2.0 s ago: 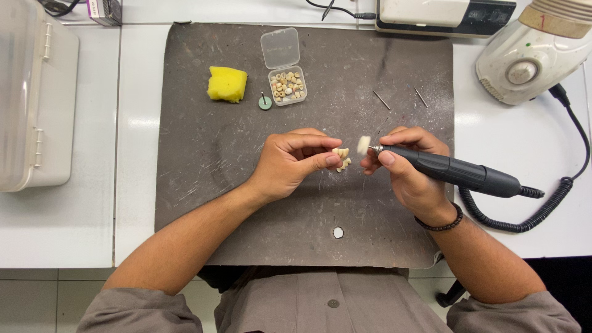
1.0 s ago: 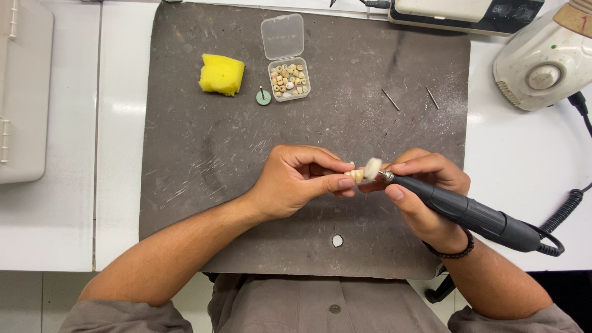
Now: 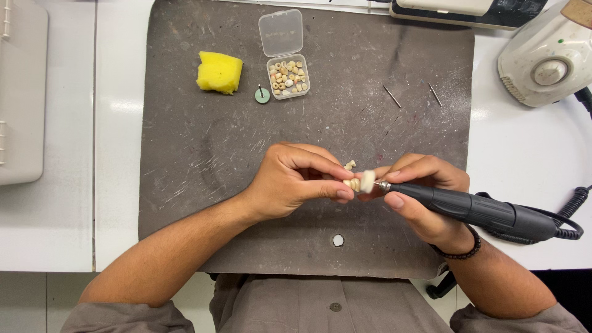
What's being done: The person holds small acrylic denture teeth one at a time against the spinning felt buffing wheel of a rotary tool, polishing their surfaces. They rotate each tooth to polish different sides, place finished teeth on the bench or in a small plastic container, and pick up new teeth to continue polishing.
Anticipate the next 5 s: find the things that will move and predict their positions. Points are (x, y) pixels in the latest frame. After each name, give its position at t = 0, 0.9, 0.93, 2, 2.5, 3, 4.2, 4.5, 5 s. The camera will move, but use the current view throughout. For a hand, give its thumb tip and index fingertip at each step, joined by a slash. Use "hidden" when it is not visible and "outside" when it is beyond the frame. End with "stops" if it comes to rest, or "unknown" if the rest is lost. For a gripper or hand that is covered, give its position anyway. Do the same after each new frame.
black rotary handpiece with felt wheel: (462, 206) (463, 223) (463, 222) (459, 234) (456, 249) (457, 255) (451, 264) (457, 261) (457, 260)
small row of acrylic denture teeth: (352, 184) (349, 193) (349, 193) (352, 189) (354, 196) (355, 200) stops
left hand: (343, 189)/(349, 180) (341, 200)/(349, 186) (341, 201)/(349, 186) (337, 191)/(344, 181) (341, 198)/(348, 189) stops
right hand: (390, 194)/(390, 178) (384, 207)/(387, 192) (383, 208)/(385, 194) (390, 209)/(397, 190) (381, 226)/(386, 207) (384, 224)/(391, 207) (381, 230)/(390, 213) (387, 221)/(400, 203) (386, 226)/(395, 207)

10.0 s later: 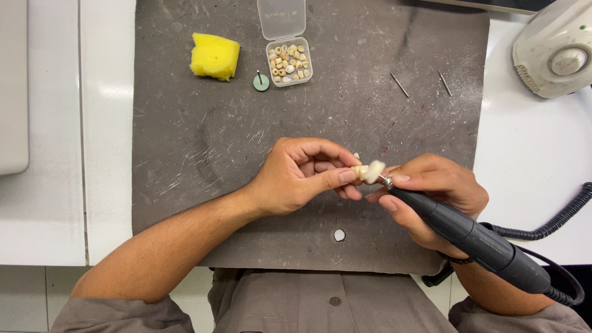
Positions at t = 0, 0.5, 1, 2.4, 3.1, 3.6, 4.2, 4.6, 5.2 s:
black rotary handpiece with felt wheel: (462, 231) (466, 231) (463, 232) (467, 231) (462, 233) (471, 223) (458, 227) (459, 227) (462, 219)
small row of acrylic denture teeth: (359, 171) (359, 169) (359, 169) (360, 175) (356, 176) (352, 164) (354, 159) (356, 163) (355, 165)
left hand: (345, 172)/(357, 164) (344, 171)/(355, 163) (344, 170)/(355, 162) (348, 186)/(349, 180) (348, 186)/(347, 180) (340, 173)/(350, 159) (343, 163)/(356, 148) (348, 174)/(363, 150) (348, 173)/(365, 156)
right hand: (386, 199)/(397, 178) (385, 201)/(393, 183) (387, 199)/(398, 180) (388, 200)/(397, 181) (385, 200)/(393, 181) (402, 192)/(412, 172) (385, 194)/(394, 177) (387, 192)/(400, 171) (384, 187)/(392, 170)

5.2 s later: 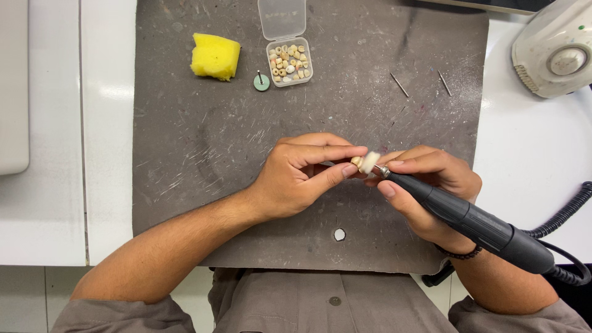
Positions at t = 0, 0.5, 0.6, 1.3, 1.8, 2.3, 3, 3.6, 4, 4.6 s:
black rotary handpiece with felt wheel: (462, 215) (469, 214) (472, 210) (473, 215) (455, 217) (445, 227) (452, 225) (460, 220) (455, 222) (458, 210)
left hand: (350, 170)/(366, 153) (350, 174)/(363, 157) (349, 171)/(364, 155) (349, 168)/(362, 153) (347, 172)/(358, 155) (348, 178)/(360, 163) (351, 179)/(362, 162) (349, 177)/(362, 156) (348, 171)/(361, 155) (347, 165)/(359, 149)
right hand: (385, 183)/(394, 166) (387, 190)/(393, 173) (394, 182)/(402, 164) (397, 182)/(406, 164) (380, 191)/(386, 173) (370, 195)/(380, 176) (377, 189)/(391, 170) (388, 188)/(397, 169) (384, 187)/(394, 168) (386, 177)/(396, 157)

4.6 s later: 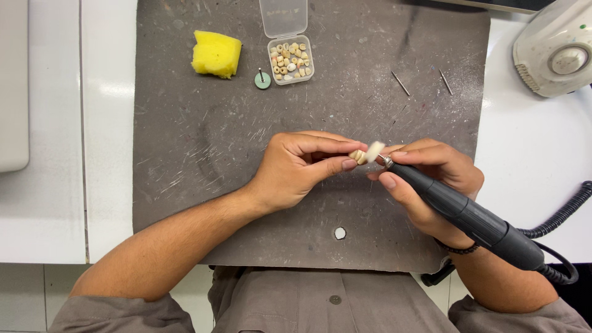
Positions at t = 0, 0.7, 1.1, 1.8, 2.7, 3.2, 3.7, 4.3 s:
black rotary handpiece with felt wheel: (459, 208) (456, 212) (457, 219) (463, 220) (461, 210) (471, 201) (461, 207) (461, 205)
right hand: (387, 175)/(397, 156) (378, 186)/(385, 169) (387, 182)/(400, 165) (392, 183)/(403, 165) (392, 173)/(405, 153) (398, 178)/(405, 160) (384, 178)/(390, 163) (386, 177)/(392, 160)

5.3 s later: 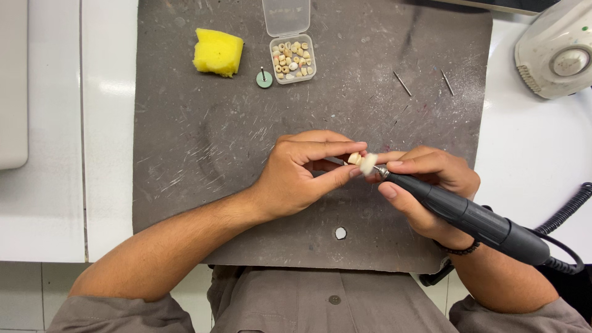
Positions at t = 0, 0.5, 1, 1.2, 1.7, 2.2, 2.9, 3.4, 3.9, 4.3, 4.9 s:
black rotary handpiece with felt wheel: (460, 211) (451, 224) (470, 223) (456, 235) (450, 235) (461, 235) (473, 226) (462, 230) (463, 228) (469, 228) (470, 233)
small row of acrylic denture teeth: (355, 159) (354, 157) (359, 183) (356, 184) (355, 184) (355, 183) (358, 181) stops
left hand: (351, 171)/(364, 147) (350, 165)/(361, 150) (348, 186)/(359, 171) (349, 189)/(357, 173) (350, 188)/(355, 173) (350, 183)/(355, 170) stops
right hand: (386, 184)/(393, 168) (383, 189)/(394, 171) (395, 199)/(403, 179) (377, 207)/(389, 188) (373, 201)/(386, 181) (378, 203)/(389, 187) (395, 196)/(405, 177) (380, 203)/(391, 184) (382, 204)/(393, 186) (394, 202)/(405, 181) (391, 207)/(404, 186)

